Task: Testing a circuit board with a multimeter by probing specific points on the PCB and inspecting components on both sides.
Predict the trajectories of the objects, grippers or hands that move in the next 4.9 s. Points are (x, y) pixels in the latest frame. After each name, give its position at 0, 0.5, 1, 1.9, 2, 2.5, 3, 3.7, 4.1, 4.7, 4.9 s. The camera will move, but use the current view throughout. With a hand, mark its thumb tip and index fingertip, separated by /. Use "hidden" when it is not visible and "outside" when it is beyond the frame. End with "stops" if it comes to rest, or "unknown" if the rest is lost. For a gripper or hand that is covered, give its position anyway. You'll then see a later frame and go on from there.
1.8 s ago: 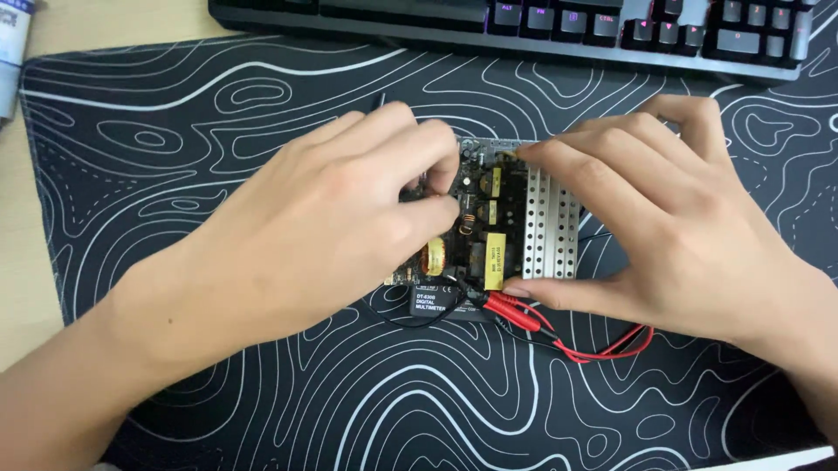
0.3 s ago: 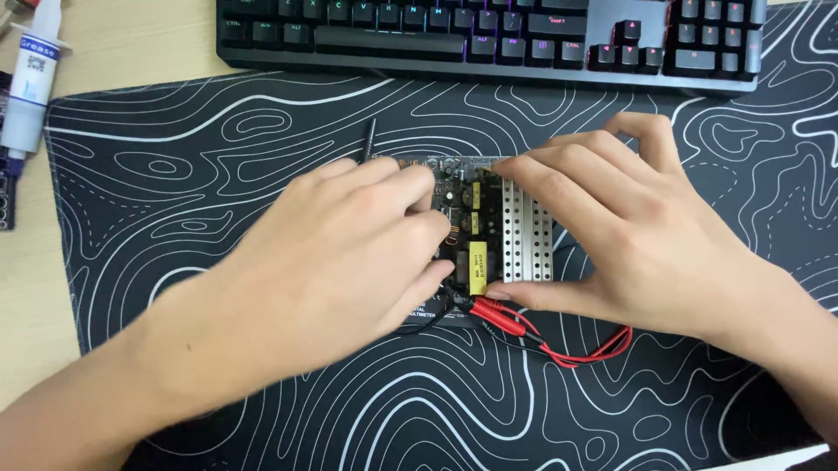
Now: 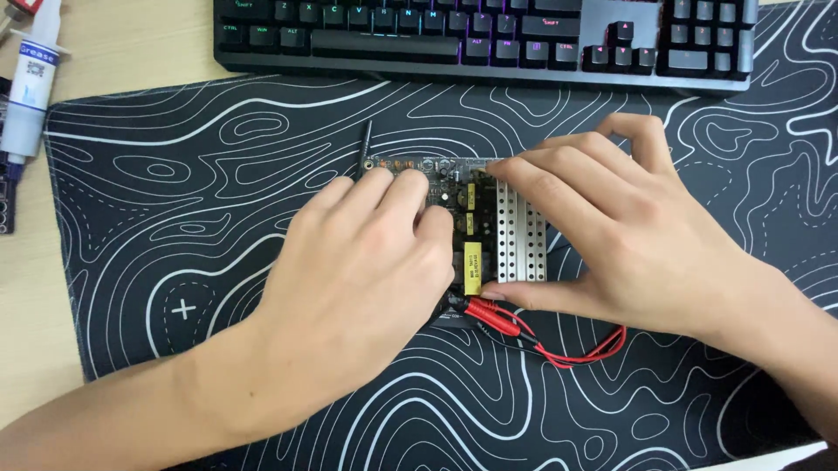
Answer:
green circuit board with heatsink: (463, 226) (460, 220) (455, 220) (448, 222) (450, 222) (446, 215) (434, 214) (429, 207) (426, 206) (430, 205) (425, 200)
left hand: (414, 233)/(408, 256) (408, 224)/(407, 245) (402, 205)/(397, 224) (394, 231)/(376, 248) (396, 230)/(385, 246) (426, 227)/(399, 232) (419, 218)/(401, 242) (413, 207)/(403, 222) (367, 224)/(361, 237) (393, 224)/(392, 225) (386, 216)/(362, 238)
right hand: (482, 293)/(496, 165) (482, 289)/(500, 164) (479, 285)/(497, 164) (468, 286)/(487, 170) (469, 287)/(487, 169) (477, 288)/(495, 165) (469, 281)/(490, 161) (462, 278)/(489, 160) stops

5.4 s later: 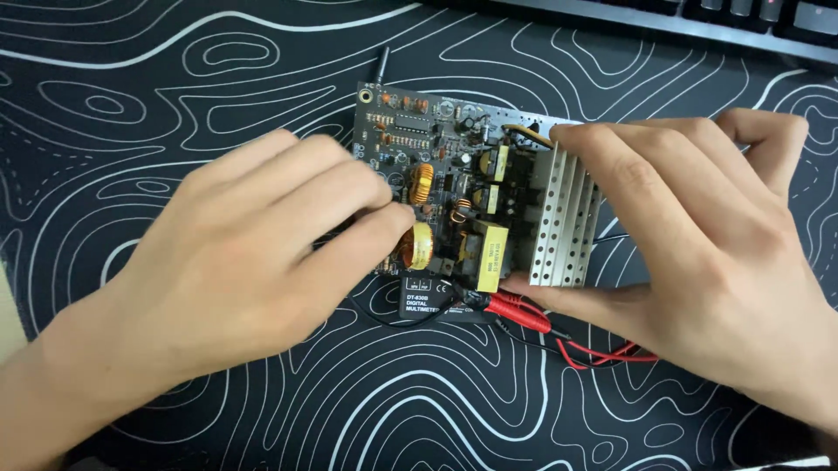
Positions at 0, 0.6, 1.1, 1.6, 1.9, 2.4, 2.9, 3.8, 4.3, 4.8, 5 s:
green circuit board with heatsink: (466, 190) (464, 191) (478, 188) (505, 207) (482, 197) (616, 159) (612, 137) (589, 170) (599, 156) stops
left hand: (394, 203)/(397, 210) (382, 196)/(393, 203) (392, 169)/(398, 191) (449, 183)/(419, 214) (390, 201)/(397, 203) (493, 275)/(535, 129) (520, 181)/(530, 162) (546, 208)/(544, 180) (544, 229)/(556, 124) (525, 160)/(538, 153) (523, 149)/(531, 167)
right hand: (495, 282)/(567, 141) (497, 284)/(567, 139) (509, 292)/(578, 144) (487, 298)/(563, 145) (498, 295)/(562, 134) (751, 13)/(770, 170) outside/(610, 77) (683, 19)/(594, 123) (690, 13)/(613, 93) (695, 20)/(626, 86) (696, 25)/(621, 97)

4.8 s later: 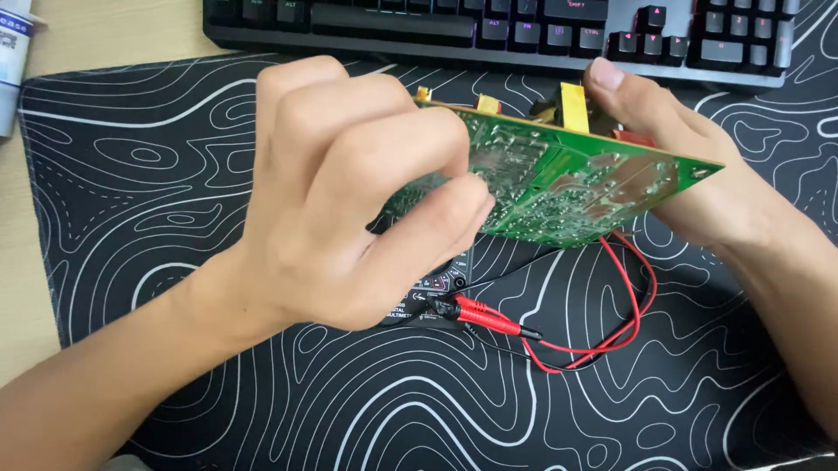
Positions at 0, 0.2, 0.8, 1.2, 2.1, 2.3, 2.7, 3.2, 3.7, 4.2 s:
green circuit board with heatsink: (547, 173) (548, 174) (552, 187) (544, 176) (541, 188) (541, 188) (541, 192) (541, 193) (538, 193) (537, 185)
left hand: (459, 167)/(459, 158) (454, 159)/(460, 170) (461, 144)/(490, 115) (463, 172)/(500, 104) (456, 162)/(492, 128) (452, 167)/(491, 132) (460, 173)/(494, 132) (460, 171)/(492, 136) (460, 167)/(494, 134) (466, 167)/(498, 115)
right hand: (601, 66)/(563, 117) (601, 70)/(560, 126) (599, 87)/(569, 160) (601, 82)/(550, 125) (591, 95)/(571, 178) (586, 99)/(583, 185) (587, 100)/(572, 191) (585, 102)/(571, 188) (585, 104)/(596, 186) (599, 85)/(561, 124)

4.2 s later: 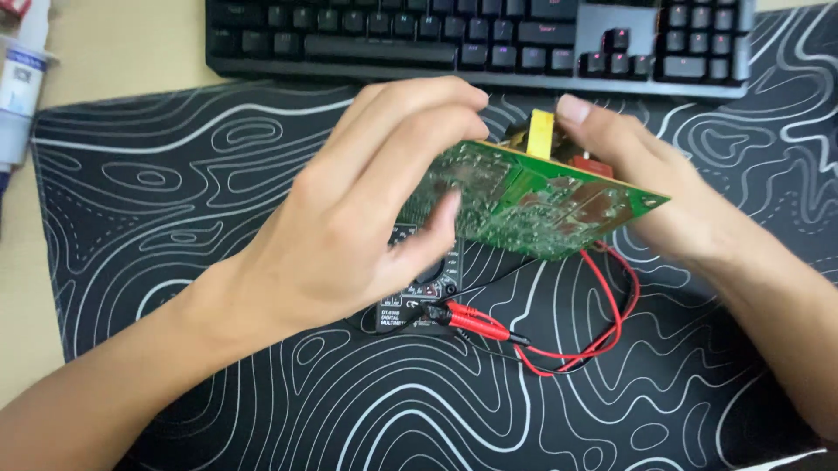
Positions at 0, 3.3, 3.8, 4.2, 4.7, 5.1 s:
green circuit board with heatsink: (519, 194) (440, 228) (440, 228) (438, 229) (426, 208) (427, 207)
red multimeter probe: (477, 322) (477, 322) (477, 322) (477, 322) (430, 366) (525, 376)
left hand: (450, 178)/(475, 131) (422, 328)/(408, 139) (422, 329)/(407, 138) (421, 330)/(405, 141) (411, 310)/(384, 123) (413, 308)/(385, 122)

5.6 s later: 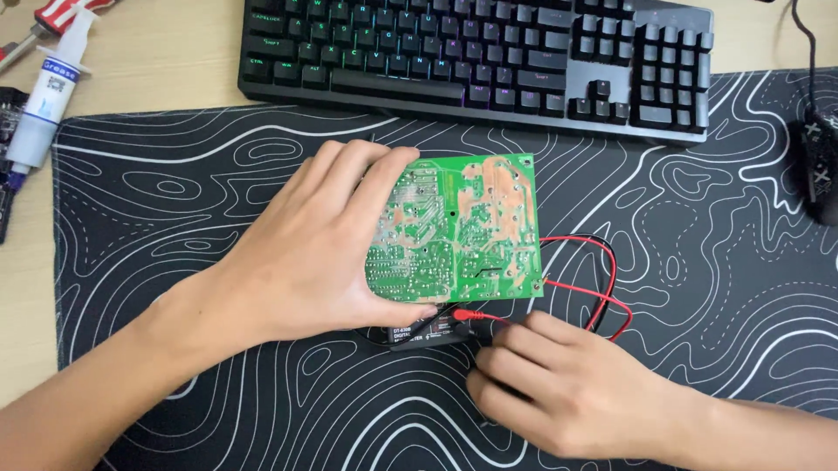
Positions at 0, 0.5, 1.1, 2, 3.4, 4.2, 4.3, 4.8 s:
green circuit board with heatsink: (448, 229) (452, 225) (462, 246) (465, 257) (467, 255) (467, 254) (466, 255) (457, 273)
red multimeter probe: hidden hidden (619, 303) (526, 226) (497, 190) (482, 201) (476, 212) (433, 230)
left hand: (428, 315)/(414, 155) (431, 317)/(416, 155) (448, 352)/(425, 170) (469, 349)/(431, 184) (472, 349)/(429, 182) (470, 340)/(425, 183) (471, 345)/(425, 187) (470, 350)/(418, 190)
right hand: (477, 388)/(486, 381) (502, 434)/(498, 390) (620, 324)/(598, 279) (528, 253)/(500, 235) (496, 217)/(483, 205) (469, 225)/(466, 215) (458, 231)/(462, 224) (422, 249)/(443, 243)

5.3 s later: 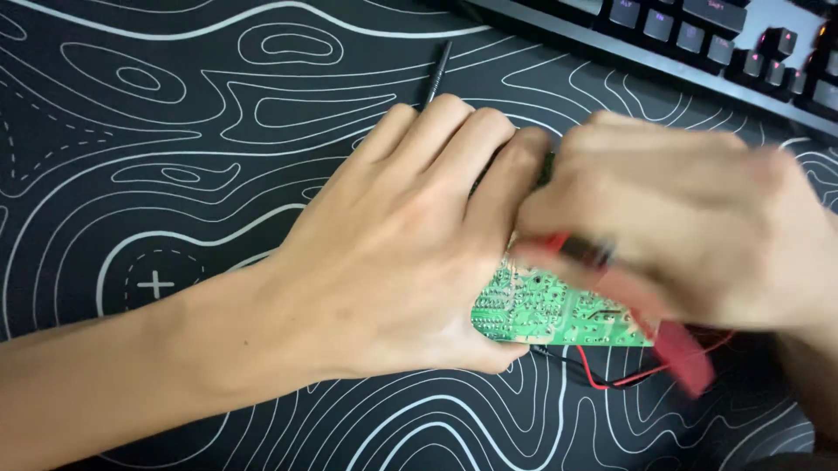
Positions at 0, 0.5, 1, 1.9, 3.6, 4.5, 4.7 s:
green circuit board with heatsink: (543, 288) (549, 265) (563, 255) stops
red multimeter probe: (560, 245) (602, 220) (636, 201) (657, 129) hidden (663, 165) (666, 160)
left hand: (519, 357)/(524, 157) (519, 356)/(526, 150) (519, 354)/(530, 148) (520, 355)/(538, 144) (524, 361)/(529, 153) (528, 356)/(531, 141) (529, 354)/(528, 147)
right hand: (520, 263)/(522, 249) (540, 248)/(561, 231) (575, 238)/(570, 223) (581, 148)/(586, 170) unknown

